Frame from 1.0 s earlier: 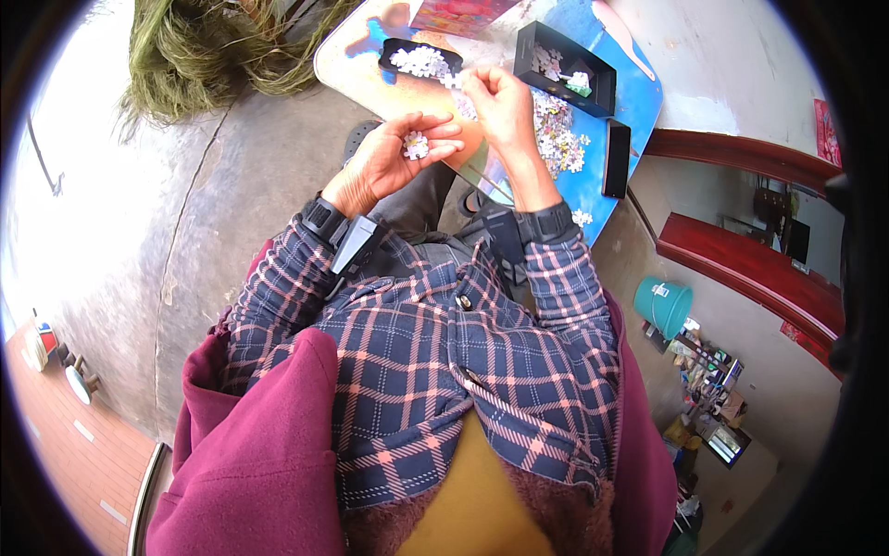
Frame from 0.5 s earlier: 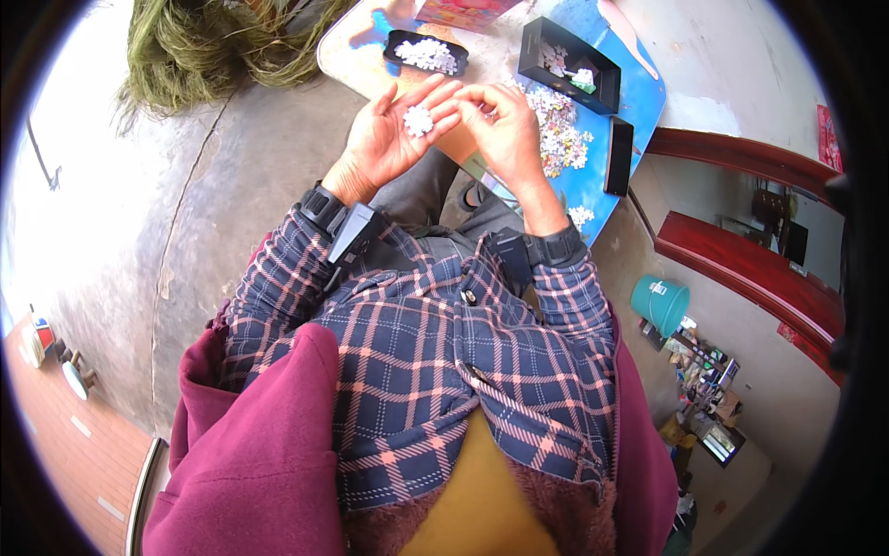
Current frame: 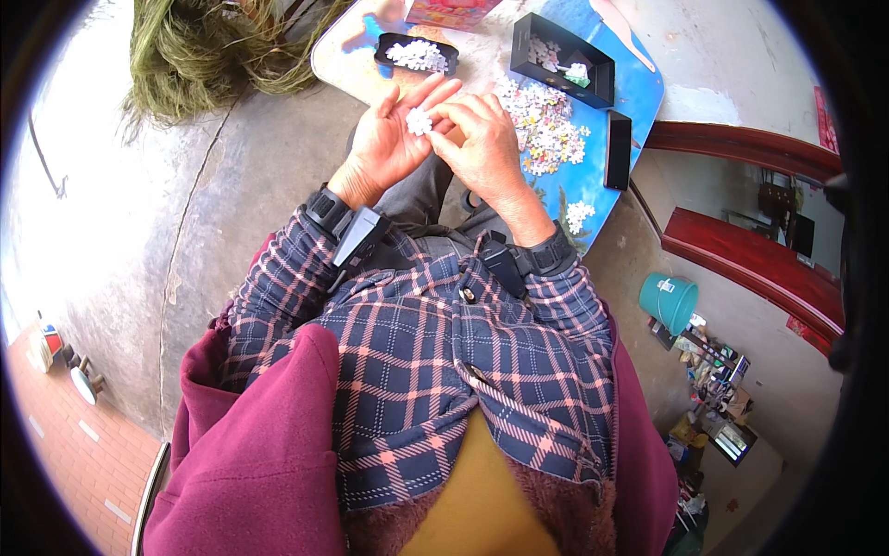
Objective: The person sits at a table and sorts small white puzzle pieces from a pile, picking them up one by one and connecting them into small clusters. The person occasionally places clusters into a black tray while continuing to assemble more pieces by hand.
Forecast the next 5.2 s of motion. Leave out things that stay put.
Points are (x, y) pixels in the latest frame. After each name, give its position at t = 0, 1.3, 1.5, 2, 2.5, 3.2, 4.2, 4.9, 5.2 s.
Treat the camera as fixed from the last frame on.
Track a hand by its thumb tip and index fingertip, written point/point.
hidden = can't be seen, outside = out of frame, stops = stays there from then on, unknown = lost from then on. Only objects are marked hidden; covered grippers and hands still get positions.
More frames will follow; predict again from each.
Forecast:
small white puzzle piece: hidden (451, 114) (450, 116) (449, 116) (446, 68) hidden hidden hidden hidden
small white puzzle piece: hidden hidden hidden hidden hidden hidden (456, 116) (460, 113) (469, 86)
left hand: (394, 82)/(447, 78) (433, 110)/(441, 113) (435, 109)/(439, 113) (436, 112)/(440, 117) (426, 110)/(433, 114) (390, 82)/(449, 81) (425, 102)/(444, 105) (424, 104)/(424, 109) (416, 102)/(416, 108)
right hand: (432, 136)/(437, 118) (443, 130)/(458, 123) (447, 127)/(454, 123) (456, 120)/(456, 121) (451, 68)/(452, 73) (431, 132)/(436, 119) (462, 117)/(459, 124) (466, 112)/(465, 121) (476, 79)/(474, 89)

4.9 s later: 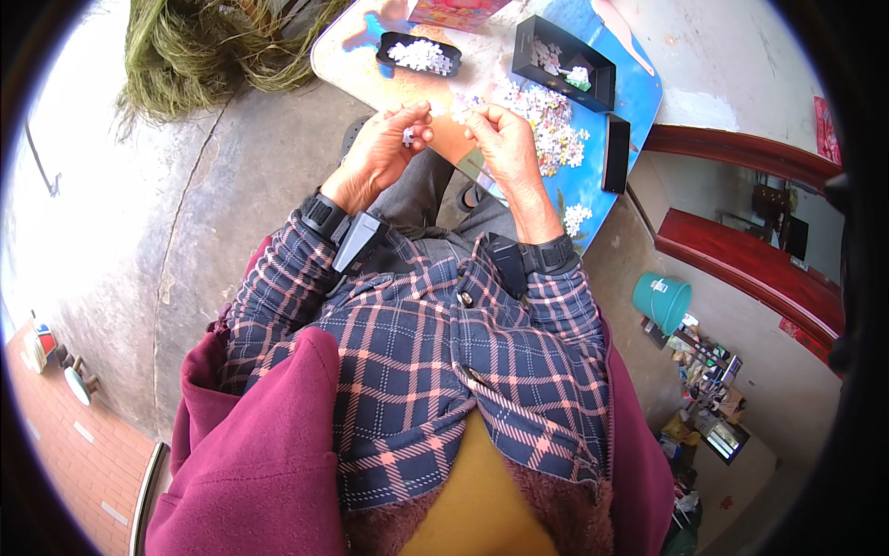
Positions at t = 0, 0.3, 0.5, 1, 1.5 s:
small white puzzle piece: (460, 115) (470, 88) outside hidden hidden
left hand: (424, 105)/(424, 111) (416, 103)/(415, 109) (414, 100)/(416, 105) (420, 98)/(422, 103) (439, 106)/(444, 117)
right hand: (466, 114)/(465, 123) (477, 82)/(475, 91) (523, 2)/(515, 18) (469, 90)/(466, 98) (464, 114)/(465, 105)

